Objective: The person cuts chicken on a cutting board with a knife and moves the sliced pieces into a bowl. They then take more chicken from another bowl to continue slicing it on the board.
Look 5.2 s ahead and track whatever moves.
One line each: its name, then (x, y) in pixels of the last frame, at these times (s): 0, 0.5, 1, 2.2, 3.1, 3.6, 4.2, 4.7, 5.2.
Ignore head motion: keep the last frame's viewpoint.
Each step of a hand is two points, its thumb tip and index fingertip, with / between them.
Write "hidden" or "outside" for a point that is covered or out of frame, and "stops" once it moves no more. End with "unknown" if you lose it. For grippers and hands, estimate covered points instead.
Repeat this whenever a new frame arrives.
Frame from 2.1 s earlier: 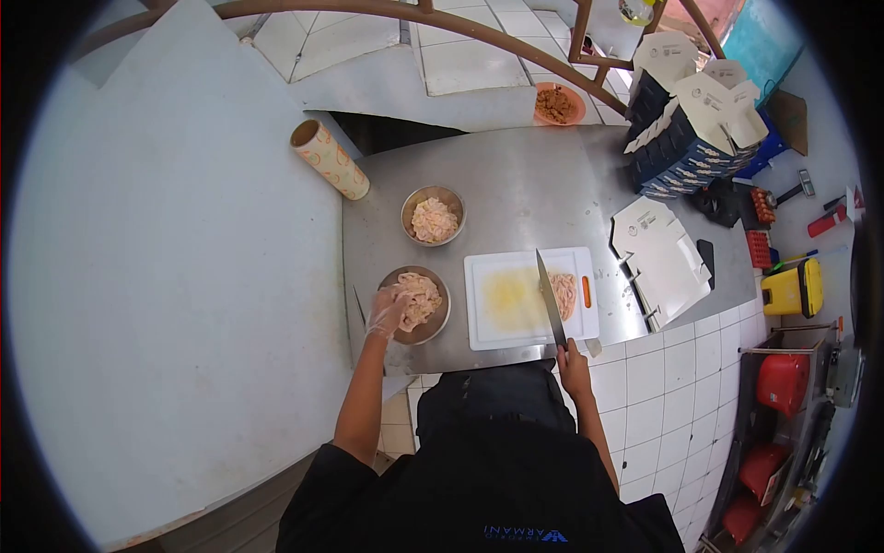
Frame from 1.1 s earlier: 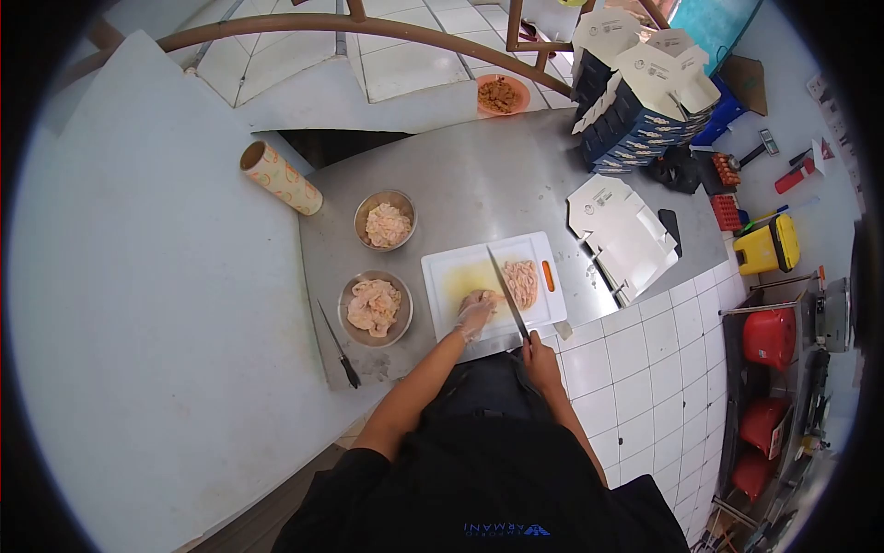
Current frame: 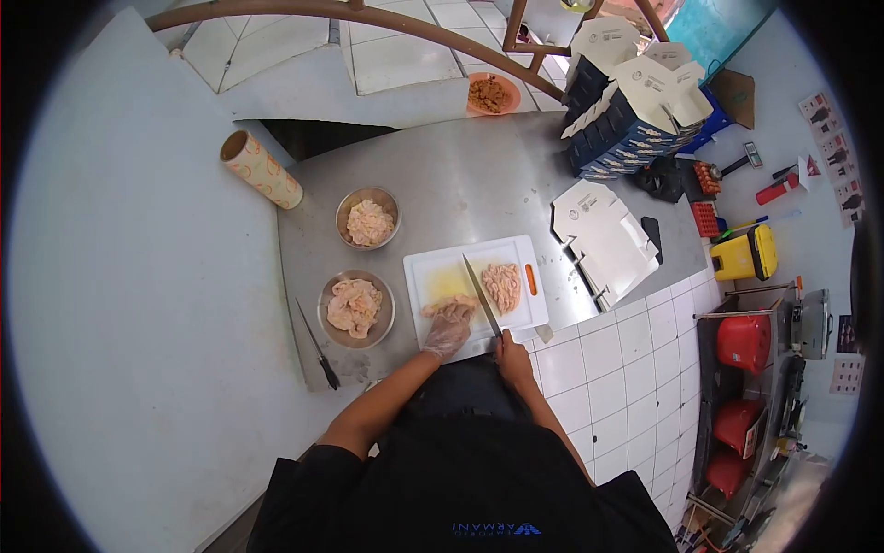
large kitchen knife: (483, 299) (487, 293) (472, 307) (465, 293) (478, 296) (487, 295) (471, 298) (467, 308) (463, 295)
left hand: (467, 326)/(473, 315) (459, 314)/(459, 305) (467, 308)/(466, 299) (456, 297)/(446, 288) (471, 297)/(460, 299) (454, 298)/(445, 302) (450, 297)/(445, 297) (462, 311)/(464, 298) (460, 308)/(464, 298)
right hand: (499, 340)/(505, 341) (499, 335)/(505, 334) (489, 350)/(496, 348) (484, 335)/(491, 330) (497, 339)/(503, 339) (498, 338)/(506, 334) (486, 343)/(494, 342) (485, 350)/(492, 349) (478, 341)/(485, 337)

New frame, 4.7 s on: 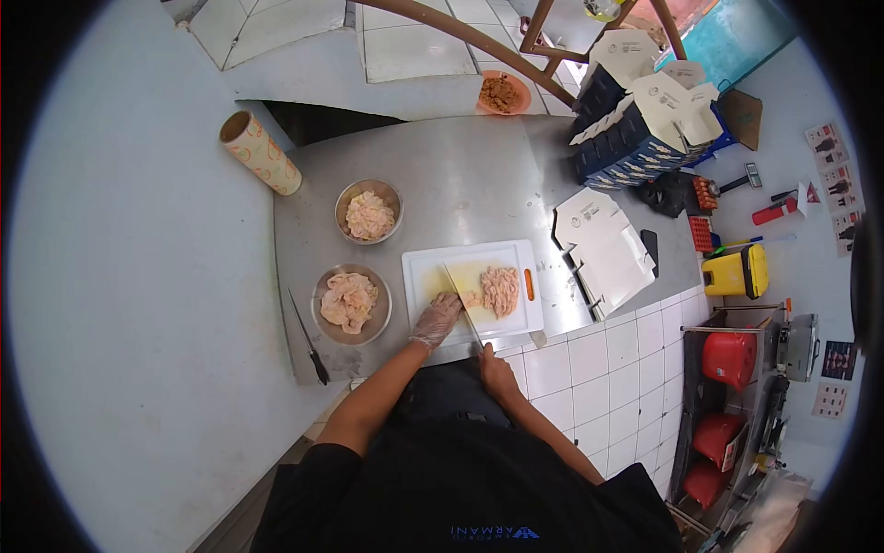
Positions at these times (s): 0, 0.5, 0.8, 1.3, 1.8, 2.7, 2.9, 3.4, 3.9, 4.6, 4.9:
large kitchen knife: (464, 310) (461, 296) (446, 263) (454, 282) (498, 286) (466, 306) (456, 284) (462, 290) (449, 261) (470, 285) (495, 285)
raw chicken piece: (452, 301) (449, 301) (449, 299) (446, 296) (467, 300) (452, 301) (450, 300) (448, 299) (448, 298) (454, 299) (474, 295)
left hand: (459, 313)/(462, 299) (458, 309)/(462, 299) (456, 309)/(459, 301) (462, 303)/(447, 295) (474, 294)/(460, 301) (461, 310)/(460, 302) (459, 307)/(460, 298) (460, 308)/(457, 302) (456, 305)/(459, 302) (459, 297)/(458, 300) (481, 294)/(482, 294)
right hand: (480, 354)/(487, 353) (474, 344)/(480, 340) (459, 309)/(466, 304) (471, 328)/(477, 325) (499, 337)/(507, 337) (480, 355)/(488, 352) (470, 328)/(475, 321) (473, 337)/(482, 335) (463, 305)/(471, 299) (483, 330)/(489, 325) (500, 333)/(505, 329)

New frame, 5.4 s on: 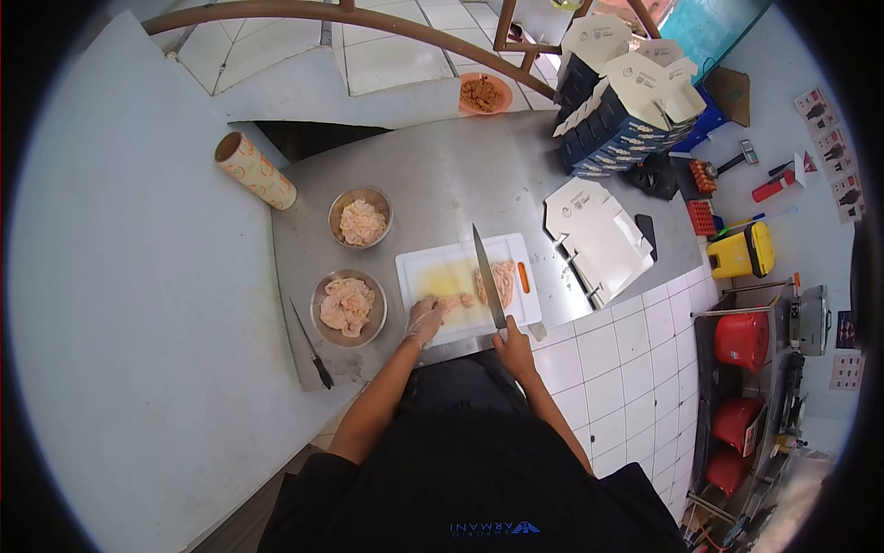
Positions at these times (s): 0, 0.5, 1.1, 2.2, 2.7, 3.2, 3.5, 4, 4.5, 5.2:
large kitchen knife: (490, 282) (470, 288) (463, 290) (460, 287) (462, 289) (467, 298) (481, 285) (498, 281) (470, 293) (489, 284)
left hand: (445, 302)/(443, 308) (446, 301)/(436, 291) (454, 306)/(446, 300) (459, 302)/(459, 293) (458, 298)/(459, 293) (456, 297)/(450, 294) (442, 299)/(437, 290) (462, 294)/(462, 285) (349, 311)/(346, 304) (317, 314)/(315, 313)
right hand: (496, 334)/(506, 321) (485, 342)/(493, 322) (480, 338)/(486, 331) (474, 333)/(482, 325) (477, 336)/(485, 324) (485, 338)/(493, 335) (492, 333)/(500, 331) (504, 330)/(510, 327) (483, 336)/(489, 329) (498, 329)/(505, 329)

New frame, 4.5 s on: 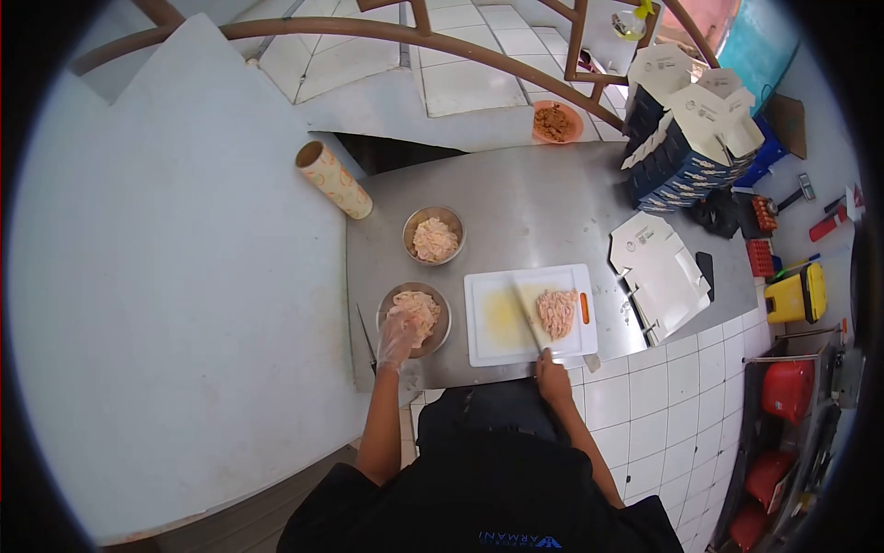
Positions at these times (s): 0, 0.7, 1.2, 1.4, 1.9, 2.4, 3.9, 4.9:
large kitchen knife: (532, 318) (550, 311) (571, 319) (574, 317) (546, 321) (529, 323) (549, 313) (534, 315)
raw chicken piece: (407, 318) (390, 318) (459, 300) (530, 313) (512, 329) (512, 325) (511, 335) (504, 326)
left hand: (415, 322)/(412, 315) (382, 321)/(380, 320) (449, 295)/(453, 295) (513, 300)/(517, 303) (482, 332)/(482, 331) (522, 330)/(523, 322) (526, 340)/(518, 331) (484, 327)/(484, 318)
right hand: (539, 361)/(545, 355) (554, 356)/(561, 357) (568, 366)/(574, 367) (571, 367)/(577, 364) (549, 367)/(557, 368) (535, 369)/(542, 368) (554, 362)/(560, 362) (542, 363)/(549, 363)

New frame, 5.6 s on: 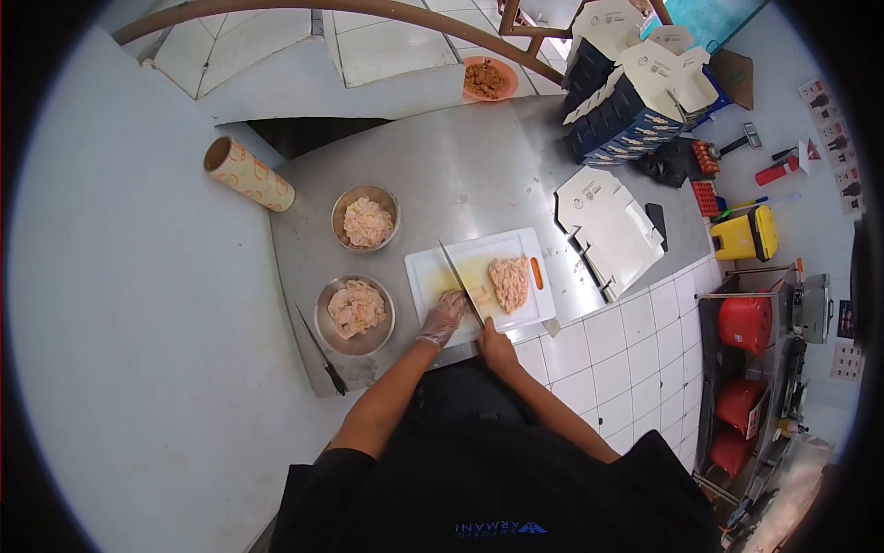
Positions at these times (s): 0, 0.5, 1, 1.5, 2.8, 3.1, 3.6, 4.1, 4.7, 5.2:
large kitchen knife: (463, 285) (468, 298) (454, 306) (464, 304) (492, 292) (474, 295) (487, 291) (478, 296) stops
raw chicken piece: (457, 300) (459, 301) (457, 312) (476, 299) hidden hidden hidden hidden hidden hidden
raw chicken piece: hidden hidden hidden (346, 307) (462, 300) (459, 313) (456, 307) stops
left hand: (462, 307)/(463, 299) (462, 308)/(464, 303) (423, 309)/(423, 301) (357, 320)/(345, 311) (472, 305)/(470, 300) (470, 314)/(464, 312) (432, 310)/(428, 301) (465, 315)/(465, 305) (470, 307)/(469, 295) (460, 313)/(457, 308)
right hand: (479, 332)/(487, 325) (490, 342)/(497, 337) (482, 347)/(487, 341) (485, 340)/(491, 337) (506, 337)/(513, 336) (496, 340)/(503, 338) (504, 338)/(512, 337) (497, 342)/(504, 340) (487, 335)/(495, 329) (501, 337)/(509, 334)

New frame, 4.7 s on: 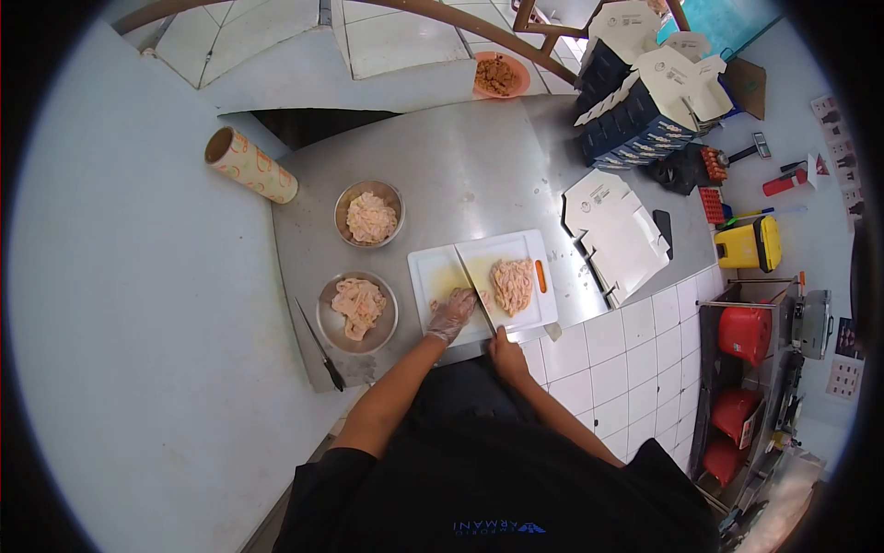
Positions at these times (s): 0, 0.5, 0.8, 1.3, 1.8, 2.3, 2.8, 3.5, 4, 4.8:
large kitchen knife: (477, 290) (481, 295) (462, 295) (442, 277) (437, 271) (452, 293) (520, 283) (479, 298) (459, 259) (486, 287)
raw chicken piece: (453, 303) (453, 306) (447, 311) (444, 306) (445, 311) (444, 313) (475, 311) (468, 306) (464, 299) (457, 307)
left hand: (473, 307)/(472, 296) (462, 314)/(460, 309) (447, 320)/(446, 315) (454, 312)/(453, 308) (455, 316)/(454, 311) (457, 318)/(448, 314) (482, 309)/(476, 308) (457, 315)/(456, 308) (469, 312)/(473, 305) (444, 307)/(442, 305)
right hand: (488, 337)/(496, 331) (502, 340)/(510, 337) (484, 341)/(490, 339) (460, 322)/(467, 315) (460, 321)/(468, 314) (476, 333)/(484, 326) (522, 334)/(528, 333) (497, 348)/(505, 344) (476, 306)/(483, 299) (497, 334)/(503, 331)

